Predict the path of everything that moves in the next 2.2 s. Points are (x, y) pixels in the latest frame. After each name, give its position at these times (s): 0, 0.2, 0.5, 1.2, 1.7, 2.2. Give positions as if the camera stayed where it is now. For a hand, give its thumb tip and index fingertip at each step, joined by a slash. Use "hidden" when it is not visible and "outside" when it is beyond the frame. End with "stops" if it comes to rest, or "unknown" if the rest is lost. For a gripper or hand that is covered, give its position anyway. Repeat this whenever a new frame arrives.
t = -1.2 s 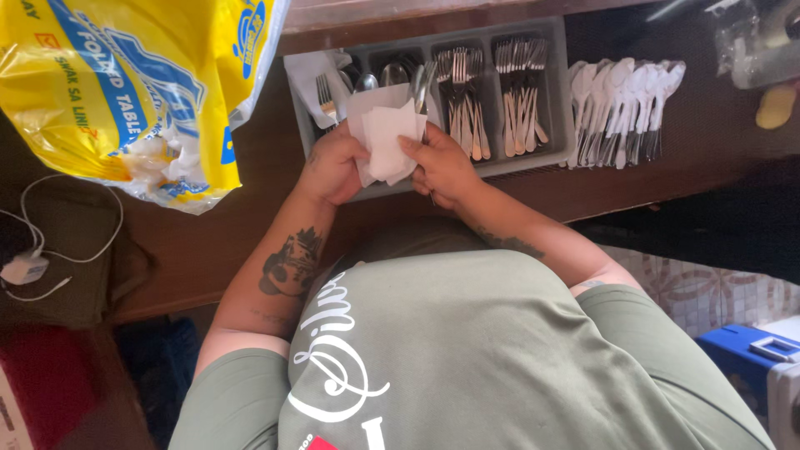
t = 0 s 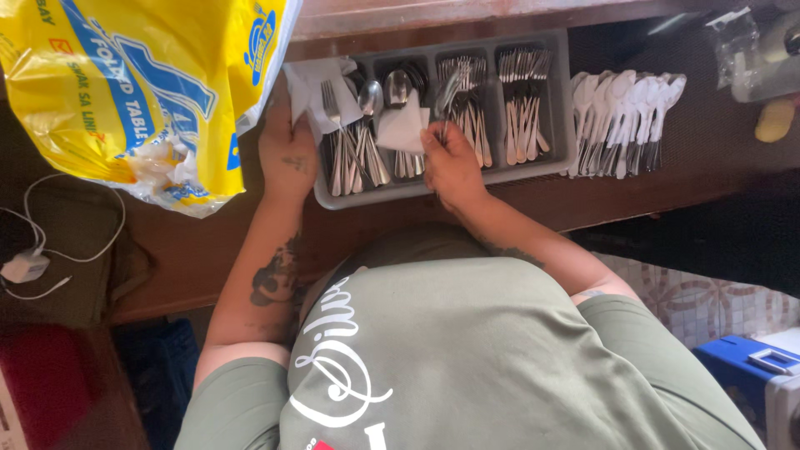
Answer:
large white paper napkin: (298, 90) (289, 95) (304, 95) (376, 139) (386, 103) (385, 113)
small folded white napkin: (402, 129) (401, 140) (395, 144) (399, 146) (403, 148) (409, 157)
metal spoon and fork set: (445, 103) (439, 105) (433, 103) (423, 113) (439, 102) (433, 108)
left hand: (297, 116)/(280, 72) (296, 111)/(290, 85) (306, 121)/(305, 90) (362, 140)/(372, 112) (377, 130)/(385, 105) (378, 126)/(385, 98)
right hand: (424, 134)/(427, 137) (421, 139)/(423, 141) (414, 143)/(416, 145) (407, 155)/(407, 154) (414, 153)/(409, 140) (414, 146)/(409, 142)

